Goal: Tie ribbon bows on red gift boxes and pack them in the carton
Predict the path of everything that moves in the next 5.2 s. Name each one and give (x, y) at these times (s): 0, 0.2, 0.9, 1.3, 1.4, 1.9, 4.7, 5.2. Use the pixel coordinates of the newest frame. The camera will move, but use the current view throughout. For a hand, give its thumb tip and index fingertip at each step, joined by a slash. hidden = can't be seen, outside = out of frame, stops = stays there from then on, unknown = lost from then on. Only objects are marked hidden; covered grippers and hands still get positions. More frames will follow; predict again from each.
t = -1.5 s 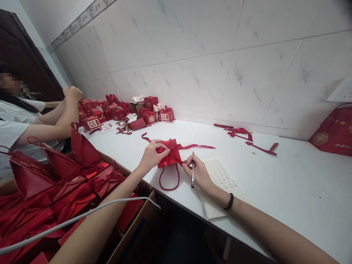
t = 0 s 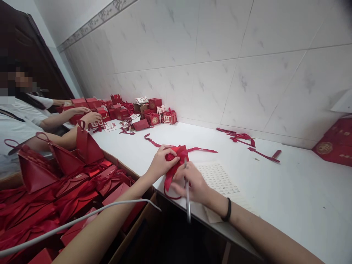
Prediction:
red gift box with ribbon bow and cord handle: (178, 159) (178, 162) (176, 161) (176, 161) (176, 160) (184, 166) outside hidden
clear pen with black cap: (188, 194) (198, 162) (195, 162) (195, 163) (197, 161) (213, 160) hidden (204, 170)
left hand: (177, 157)/(176, 158) (178, 158)/(176, 159) (168, 154)/(166, 156) (167, 153)/(166, 156) (167, 153)/(165, 155) (184, 173)/(178, 150) outside unknown
right hand: (173, 179)/(179, 181) (187, 153)/(193, 152) (184, 152)/(187, 155) (187, 152)/(188, 155) (186, 151)/(189, 155) (203, 153)/(204, 155) unknown

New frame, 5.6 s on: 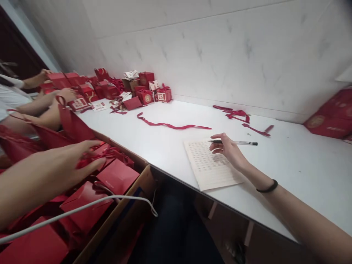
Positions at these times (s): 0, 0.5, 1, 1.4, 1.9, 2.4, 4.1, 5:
clear pen with black cap: (234, 142) (241, 156) (241, 158) (241, 158) (242, 158) (241, 159) (244, 161) (239, 161)
long red ribbon: (173, 127) (173, 127) (173, 127) (173, 127) (173, 127) (173, 127) (176, 100) (216, 109)
right hand: (220, 132)/(211, 140) (215, 152)/(218, 157) (220, 158)/(231, 165) (220, 159)/(230, 165) (220, 159)/(230, 165) (221, 159)/(232, 165) (221, 145)/(220, 157) (220, 145)/(220, 157)

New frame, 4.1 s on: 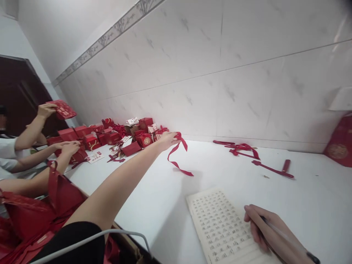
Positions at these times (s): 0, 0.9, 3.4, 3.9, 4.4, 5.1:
clear pen with black cap: (286, 236) (278, 237) hidden hidden hidden (262, 185)
long red ribbon: (175, 149) (224, 153) stops
red gift box with pink picture: (131, 149) (131, 149) hidden hidden (198, 139) (244, 177)
left hand: (178, 134)/(177, 132) (153, 162)/(149, 160) unknown

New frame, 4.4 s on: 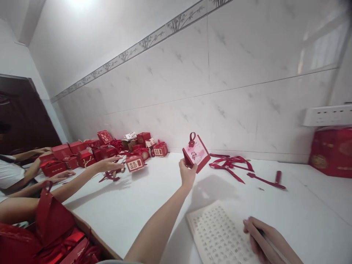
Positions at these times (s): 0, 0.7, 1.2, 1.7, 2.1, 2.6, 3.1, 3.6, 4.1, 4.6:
clear pen with black cap: hidden (257, 197) (287, 199) (275, 221) (264, 221) (256, 225) (254, 223) (253, 220) (255, 223) (258, 224)
red gift box with pink picture: (196, 154) (241, 191) (247, 186) (243, 215) (240, 215) (241, 220) stops
left hand: (193, 164)/(188, 159) (235, 198)/(232, 190) (227, 189)/(226, 180) (220, 178)/(214, 180) (223, 180)/(218, 177) (228, 188)/(236, 185) (230, 193)/(241, 182) (231, 193)/(240, 182) (230, 190)/(239, 181) (229, 193)/(239, 181)

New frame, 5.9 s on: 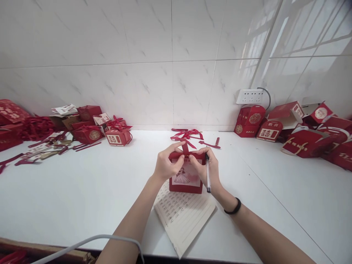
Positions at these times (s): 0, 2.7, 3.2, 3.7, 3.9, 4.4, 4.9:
clear pen with black cap: (208, 173) hidden hidden (192, 183) (198, 178) (205, 175) (213, 185)

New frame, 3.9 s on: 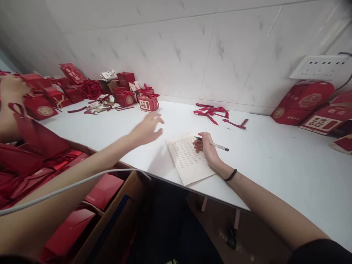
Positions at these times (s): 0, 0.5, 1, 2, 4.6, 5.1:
clear pen with black cap: (212, 144) (219, 142) (225, 151) (226, 153) hidden (228, 135)
red double-happiness gift box with bow: (148, 103) (148, 103) (148, 103) (148, 103) (161, 107) (203, 124)
left hand: (161, 131)/(163, 125) (185, 146)/(188, 140) (185, 146)/(187, 140) (186, 146)/(188, 139) (166, 109)/(157, 105) (196, 131)/(199, 111)
right hand: (202, 132)/(198, 137) (199, 138)/(203, 141) (204, 150)/(213, 157) (206, 154)/(216, 159) unknown

